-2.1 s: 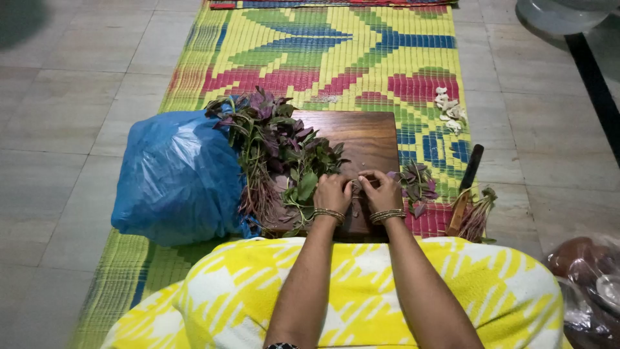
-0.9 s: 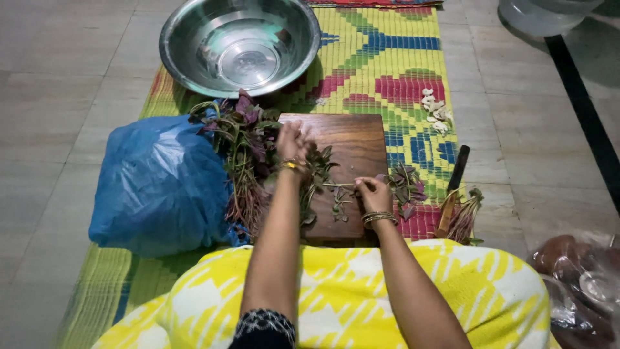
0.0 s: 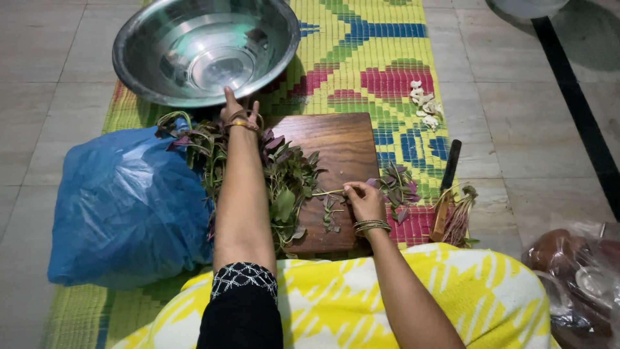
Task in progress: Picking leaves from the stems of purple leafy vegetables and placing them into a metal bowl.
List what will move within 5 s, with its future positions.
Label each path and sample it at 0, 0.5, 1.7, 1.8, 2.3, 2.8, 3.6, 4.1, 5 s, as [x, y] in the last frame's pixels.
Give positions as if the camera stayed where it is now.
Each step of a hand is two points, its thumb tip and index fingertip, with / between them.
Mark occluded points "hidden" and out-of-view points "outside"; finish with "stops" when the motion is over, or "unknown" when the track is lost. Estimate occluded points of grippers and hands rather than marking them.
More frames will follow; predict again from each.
large steel bowl: [206, 47] [235, 52] [464, 128] stops
thin leafy sprig: [328, 198] [326, 198] [322, 190] [323, 189] [327, 187] [333, 184] [331, 185] [326, 185] [322, 186]
left hand: [226, 86]/[232, 96] [253, 101]/[232, 113] [386, 160]/[370, 127] [355, 175]/[351, 138] [315, 193]/[319, 162] [338, 196]/[342, 183] [338, 198]/[337, 188] [332, 197]/[332, 187] [326, 195]/[326, 186]
right hand: [346, 188]/[346, 186] [344, 187]/[343, 185] [357, 179]/[359, 180] [355, 173]/[356, 168] [391, 201]/[409, 198] [418, 197]/[427, 209] [397, 214]/[413, 203] [370, 193]/[367, 175] [389, 223]/[403, 212]

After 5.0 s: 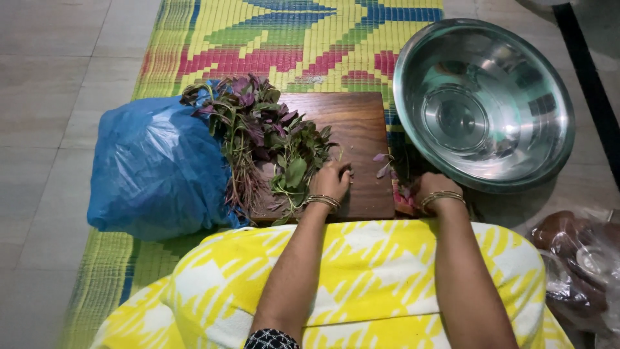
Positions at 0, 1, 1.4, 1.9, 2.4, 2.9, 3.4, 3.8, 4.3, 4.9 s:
handful of picked purple leaves: [399, 165] [397, 162] [410, 153] [469, 145] stops
left hand: [347, 171]/[347, 163] [349, 174]/[348, 166] [348, 173]/[348, 165] [351, 176]/[349, 167] [353, 176]/[346, 172] [349, 175]/[349, 166] [353, 180]/[353, 180] [352, 175]/[346, 169] [349, 168]/[343, 165] [350, 164]/[348, 160]
right hand: [407, 203]/[421, 194] [398, 170]/[399, 165] [420, 145]/[412, 139] [424, 132]/[420, 125] [386, 167]/[391, 152] [387, 155]/[390, 148] [435, 121]/[434, 114] [405, 181]/[403, 176] [406, 178]/[402, 178] [414, 183]/[416, 163]

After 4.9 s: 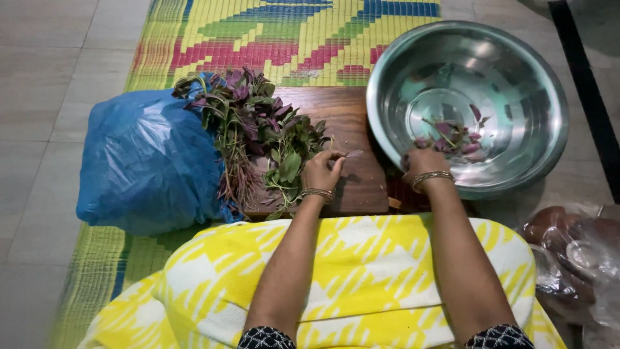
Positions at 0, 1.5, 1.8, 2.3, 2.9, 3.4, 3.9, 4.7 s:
large steel bowl: [468, 110] [465, 128] stops
left hand: [344, 159]/[341, 155] [319, 141]/[317, 129] [313, 144]/[313, 134] [317, 146]/[318, 137] [339, 151]/[339, 144] [355, 156]/[354, 151] [344, 152]/[346, 156] [319, 140]/[323, 138]
right hand: [407, 178]/[409, 158] [429, 157]/[423, 152] [431, 156]/[432, 151] [443, 144]/[446, 146] [389, 136]/[389, 127] [364, 149]/[364, 144] [352, 157]/[352, 151] [351, 160]/[349, 154]

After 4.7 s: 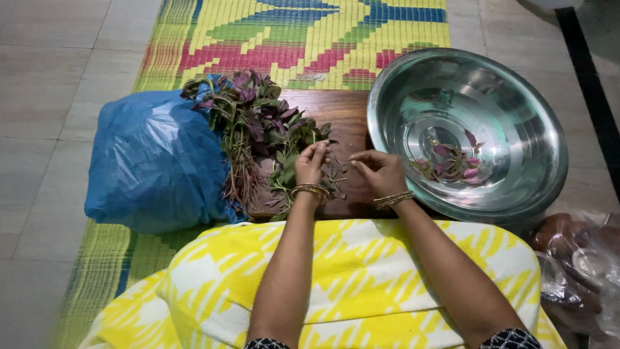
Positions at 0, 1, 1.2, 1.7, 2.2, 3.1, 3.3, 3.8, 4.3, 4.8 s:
large steel bowl: [467, 135] [467, 135] [467, 135] [467, 135] [467, 135] [467, 135] [467, 135] [465, 134] [459, 123] [464, 126]
left hand: [322, 144]/[327, 142] [341, 150]/[341, 153] [342, 152]/[341, 156] [336, 155]/[332, 155] [354, 164]/[349, 162] [348, 163]/[344, 139] [347, 161]/[332, 135] [340, 156]/[344, 150] [337, 161]/[337, 155] [356, 172]/[356, 173]
right hand: [353, 164]/[352, 159] [349, 167]/[349, 161] [348, 167]/[348, 161] [344, 172]/[344, 169] [359, 158]/[357, 152] [354, 166]/[352, 158] [381, 147]/[379, 145] [381, 177]/[387, 141] [390, 182]/[389, 144] [357, 161]/[360, 157]

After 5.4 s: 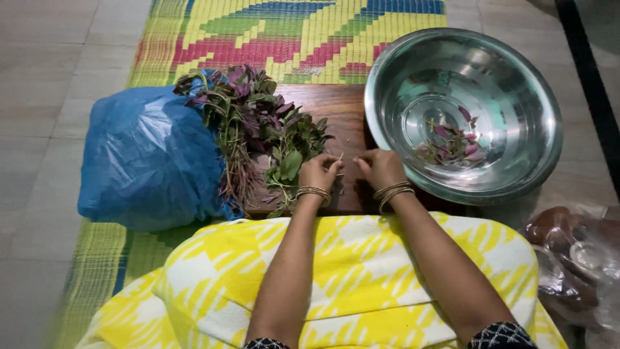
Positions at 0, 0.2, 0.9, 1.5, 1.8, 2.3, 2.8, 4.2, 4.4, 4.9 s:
thin leafy sprig: [340, 180] [340, 180] [336, 168] [342, 162] [344, 166] [346, 164] [450, 134] hidden hidden hidden
bunch of green leafy stems: [294, 154] [294, 154] [294, 154] [294, 154] [294, 154] [294, 154] [294, 154] [335, 151] [347, 144] [349, 145]
left hand: [341, 163]/[337, 161] [338, 160]/[335, 153] [330, 169]/[324, 164] [338, 165]/[333, 160] [341, 168]/[339, 162] [346, 172]/[342, 166] [369, 152]/[364, 147] [341, 115]/[331, 116] [358, 106]/[349, 107] [341, 129]/[336, 128]
right hand: [357, 157]/[360, 155] [347, 167]/[359, 168] [341, 177]/[339, 164] [342, 171]/[346, 164] [344, 165]/[349, 161] [347, 161]/[350, 159] [449, 140]/[449, 137] [417, 158]/[419, 160] stops

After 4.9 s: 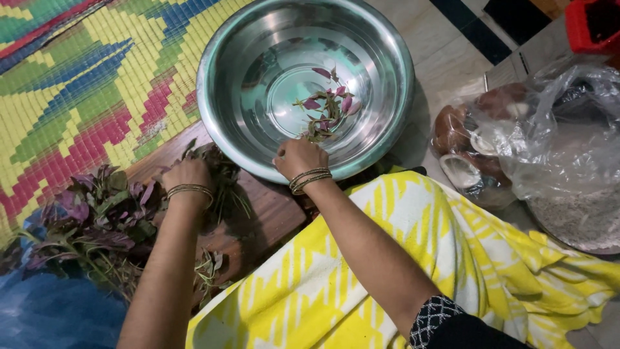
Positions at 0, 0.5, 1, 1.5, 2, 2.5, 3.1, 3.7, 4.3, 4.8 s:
bunch of green leafy stems: [219, 184] [214, 198] [201, 205] [190, 216] stops
left hand: [200, 174]/[196, 175] [196, 185]/[193, 187] [246, 189]/[238, 189] [283, 142]/[273, 118] [281, 138]/[276, 129] [295, 121]/[290, 119] [298, 124]/[294, 123] [293, 128]/[293, 131] [293, 130]/[289, 133] [286, 130]/[281, 127]
right hand: [275, 162]/[281, 157] [274, 160]/[272, 152] [312, 126]/[309, 108] [308, 114]/[307, 105] [303, 137]/[296, 135] [294, 121]/[292, 114] [302, 122]/[294, 112] [299, 128]/[294, 123] [314, 120]/[313, 120] [322, 156]/[298, 145]

